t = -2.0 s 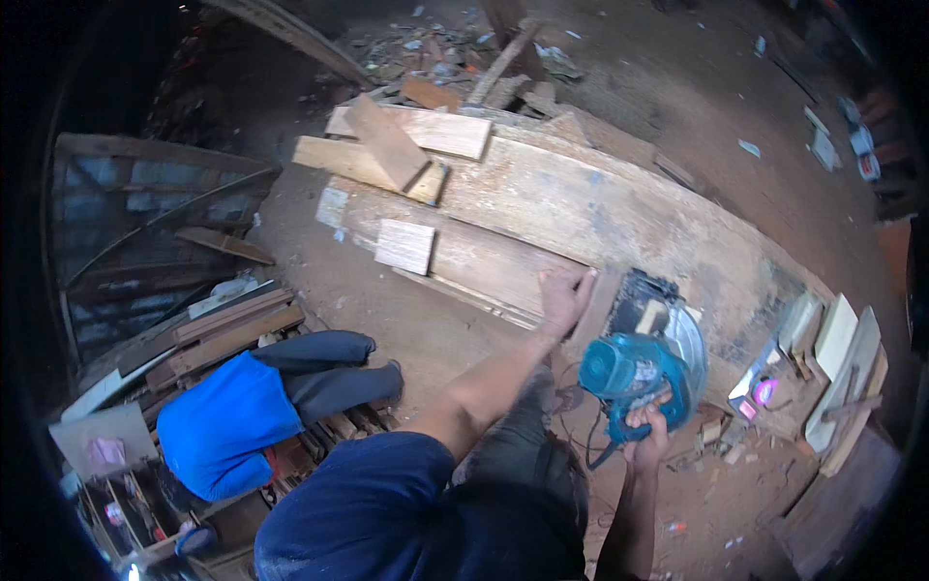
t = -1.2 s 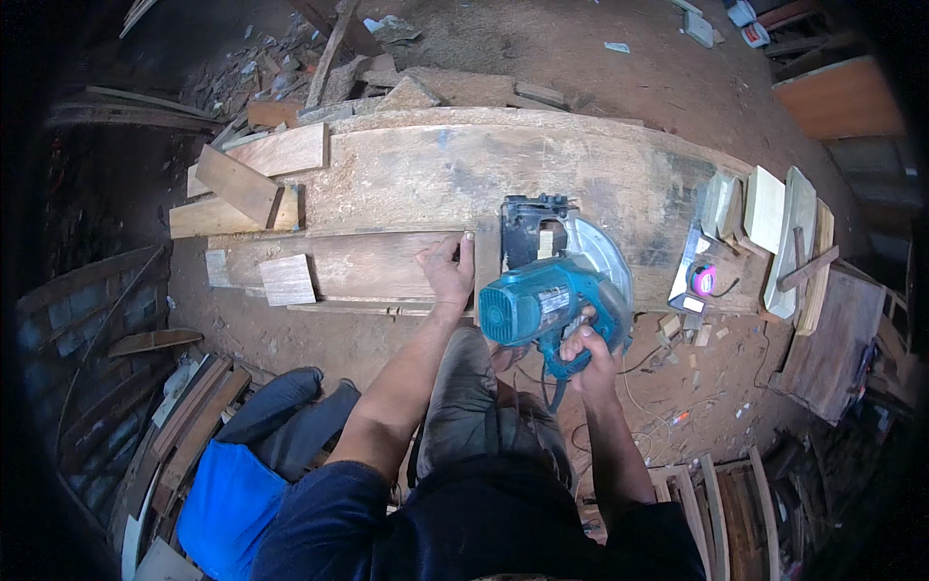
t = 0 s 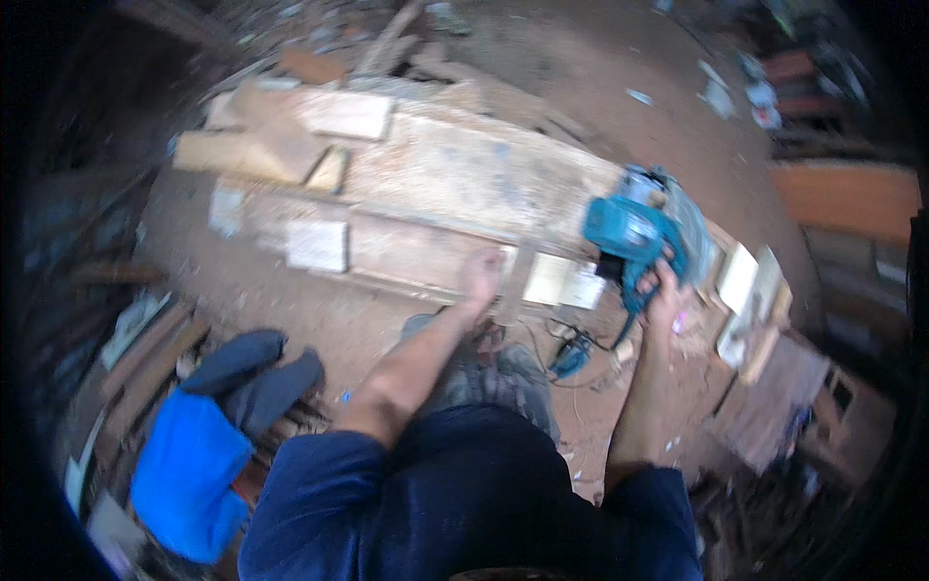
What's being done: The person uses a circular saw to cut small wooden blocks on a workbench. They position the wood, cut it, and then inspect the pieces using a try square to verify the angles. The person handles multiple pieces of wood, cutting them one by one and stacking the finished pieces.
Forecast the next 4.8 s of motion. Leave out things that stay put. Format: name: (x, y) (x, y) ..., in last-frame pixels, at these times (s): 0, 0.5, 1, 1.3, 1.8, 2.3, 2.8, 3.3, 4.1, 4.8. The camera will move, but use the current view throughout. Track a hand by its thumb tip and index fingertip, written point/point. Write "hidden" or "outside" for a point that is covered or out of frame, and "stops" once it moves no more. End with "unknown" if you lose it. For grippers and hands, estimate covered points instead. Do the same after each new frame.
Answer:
pale bevelled wooden block: (546, 279) (435, 262) (479, 276) (491, 280) (525, 291) (502, 270) (428, 272) (427, 286) (434, 304) (440, 290)
short pale wooden offcut: (584, 286) (584, 286) (571, 280) (560, 284) (603, 304) (553, 277) (495, 278) (476, 274) (494, 287) (490, 279)
left hand: (501, 257)/(499, 256) (394, 249)/(395, 255) (419, 264)/(424, 267) (437, 269)/(446, 266) (514, 295)/(526, 307) (505, 271)/(495, 257) (426, 300)/(415, 268) (450, 250)/(457, 259) (466, 265)/(474, 249) (457, 246)/(467, 254)
right hand: (660, 263)/(662, 253) (634, 267)/(650, 254) (566, 291)/(600, 271) (563, 290)/(567, 280) (607, 316)/(607, 298) (557, 286)/(563, 272) (500, 304)/(513, 282) (482, 290)/(490, 274) (497, 310)/(506, 287) (502, 305)/(513, 275)

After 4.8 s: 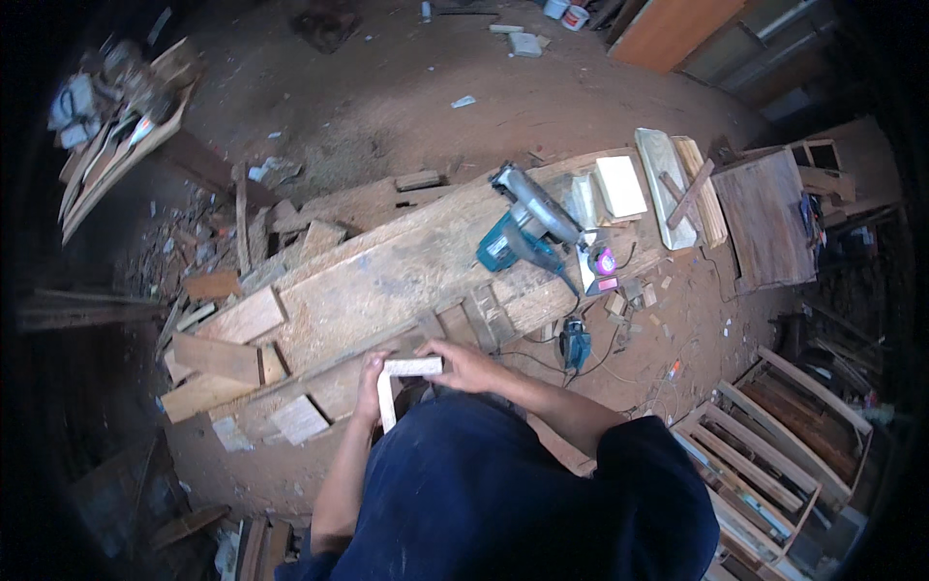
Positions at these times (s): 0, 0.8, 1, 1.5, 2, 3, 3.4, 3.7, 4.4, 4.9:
try square with red handle: (588, 270) (577, 277) (589, 290) (571, 335) (435, 319) (416, 322) (410, 319) (393, 318) (386, 321) (390, 313)
pale bevelled wooden block: (386, 399) (363, 401) (368, 402) (364, 370) (375, 373) (361, 382) (359, 380) (354, 380) stops
short pale wooden offcut: (414, 366) (380, 365) (385, 363) (360, 320) (385, 318) (371, 328) (367, 326) (353, 324) stops
left hand: (377, 361)/(392, 358) (346, 358)/(363, 355) (339, 366)/(356, 357) (326, 337)/(348, 329) (341, 329)/(357, 321) (328, 337)/(343, 327) (324, 339)/(341, 328) (315, 340)/(333, 329) (310, 344)/(329, 335) (312, 346)/(329, 336)
right hand: (430, 380)/(423, 353) (591, 304)/(590, 289) (593, 322)/(592, 312) (534, 375)/(533, 368) (396, 373)/(390, 366) (378, 375)/(374, 367) (375, 373)/(372, 368) (365, 377)/(362, 371) (359, 382)/(358, 377) unknown

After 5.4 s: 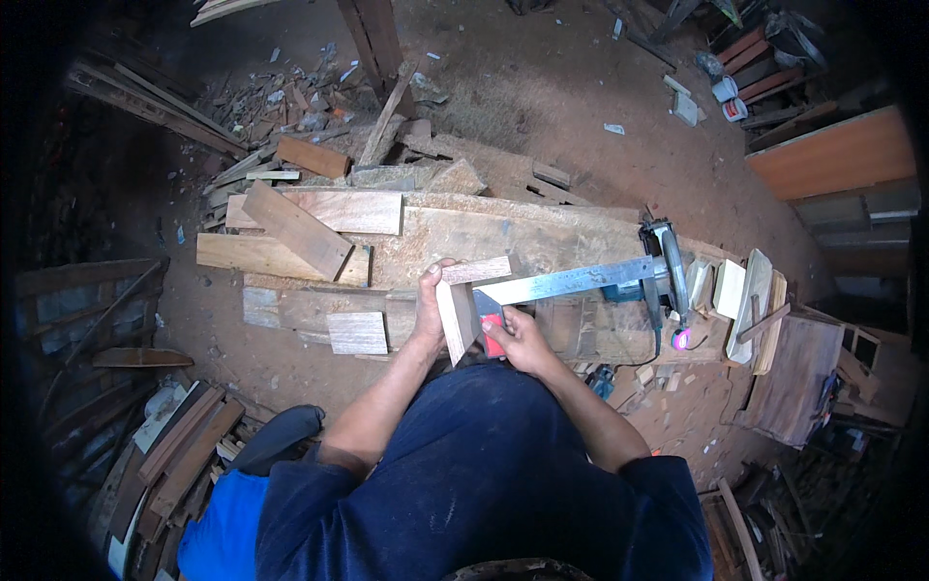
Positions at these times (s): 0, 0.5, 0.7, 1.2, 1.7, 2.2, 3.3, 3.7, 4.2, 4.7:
try square with red handle: (543, 286) (549, 285) (543, 283) (544, 249) (534, 239) stops
pale bevelled wooden block: (453, 320) (461, 326) (459, 323) (437, 295) (444, 286) (465, 263) (531, 378) (535, 404) (575, 399) (552, 369)
short pale wooden offcut: (476, 270) (492, 278) (490, 277) (467, 252) (506, 251) (570, 248) (641, 383) (655, 408) hidden hidden
left hand: (434, 267)/(457, 263) (448, 270)/(464, 265) (446, 269)/(461, 266) (433, 245)/(439, 245) (425, 233)/(453, 243) (426, 220)/(480, 221) (508, 337)/(553, 342) (536, 370)/(546, 378) (550, 366)/(562, 372) (506, 337)/(522, 336)
right hand: (483, 325)/(479, 318) (482, 319)/(476, 316) (479, 318)/(474, 318) (498, 274)/(498, 274) (511, 264)/(515, 249) (582, 265)/(566, 251) (653, 388)/(645, 378) (667, 413)/(656, 413) (643, 390)/(630, 386) (587, 369)/(556, 366)

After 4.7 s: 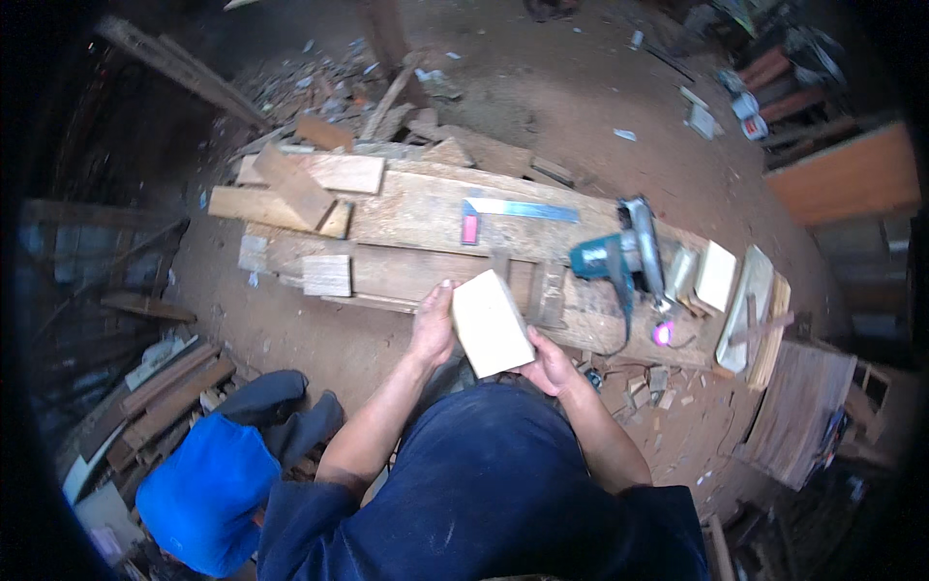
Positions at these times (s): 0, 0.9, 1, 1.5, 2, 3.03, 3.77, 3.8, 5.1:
pale bevelled wooden block: (492, 324) (417, 255) (404, 250) (373, 230) (418, 242) (594, 170) (506, 249) (506, 250) (547, 271)
pinkish bevelled wooden block: (327, 275) (330, 262) (330, 252) (344, 233) (400, 251) (461, 289) (498, 253) (498, 255) (538, 268)
left hand: (446, 282)/(464, 285) (301, 253)/(307, 258) (301, 241)/(307, 244) (343, 232)/(338, 217) (407, 230)/(404, 218) (443, 249)/(451, 258) (491, 217)/(503, 219) (492, 217)/(504, 218) (546, 244)/(543, 223)
right hand: (528, 328)/(500, 324) (422, 257)/(429, 257) (403, 256)/(414, 253) (365, 250)/(399, 223) (405, 252)/(425, 236) (624, 169)/(594, 169) (505, 265)/(516, 252) (505, 265)/(517, 252) (557, 312)/(560, 251)

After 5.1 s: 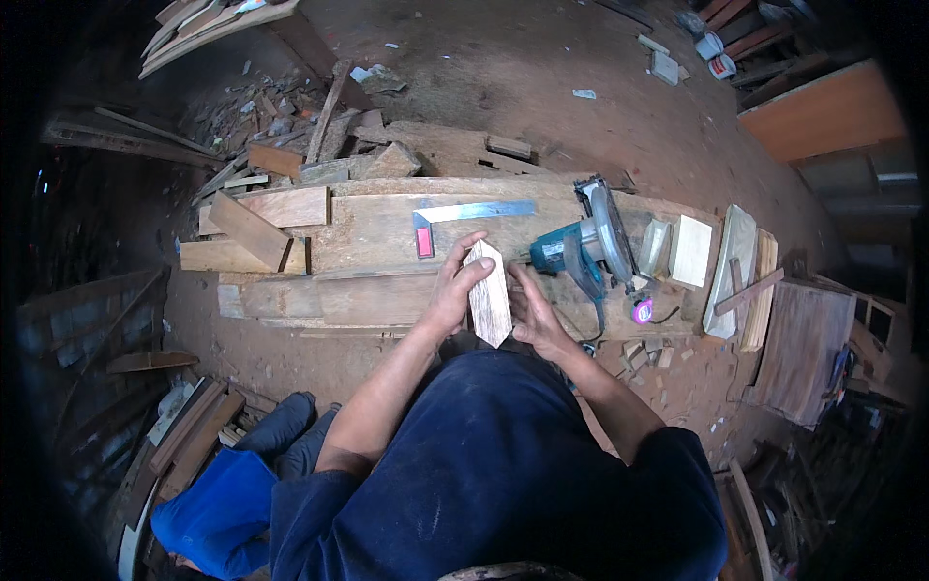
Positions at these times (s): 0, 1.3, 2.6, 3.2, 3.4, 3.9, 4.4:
pale bevelled wooden block: (495, 292) (703, 249) hidden hidden hidden hidden hidden
pale bevelled wooden block: hidden hidden hidden (712, 261) (717, 243) (500, 315) (433, 318)
left hand: (488, 267)/(487, 238) (394, 296)/(412, 283) (355, 317)/(377, 307) (368, 298)/(389, 291) (385, 285)/(404, 277) (470, 273)/(510, 263) (386, 288)/(424, 274)
right hand: (507, 340)/(509, 264) (682, 270)/(719, 251) (678, 245)/(707, 219) (701, 245)/(744, 248) (701, 247)/(742, 244) (605, 269)/(637, 239) (681, 245)/(726, 239)

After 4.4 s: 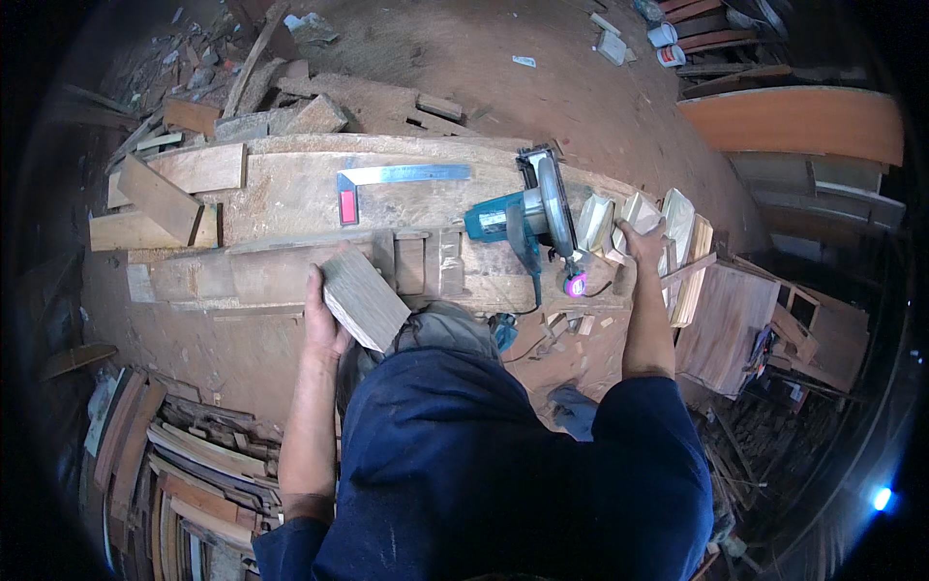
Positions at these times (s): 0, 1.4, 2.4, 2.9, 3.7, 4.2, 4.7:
pale bevelled wooden block: (363, 298) (342, 305) (330, 319) (468, 288) (616, 228) hidden hidden
left hand: (310, 265)/(351, 246) (287, 281)/(321, 263) (273, 301)/(308, 277) (437, 256)/(456, 237) (314, 345)/(314, 338) (226, 297)/(236, 302) (204, 198)/(167, 220)
right hand: (622, 221)/(667, 219) (635, 215)/(645, 197) (587, 216)/(592, 205) (455, 333)/(491, 268) (598, 226)/(638, 211) (405, 304)/(418, 266) (371, 330)/(387, 304)

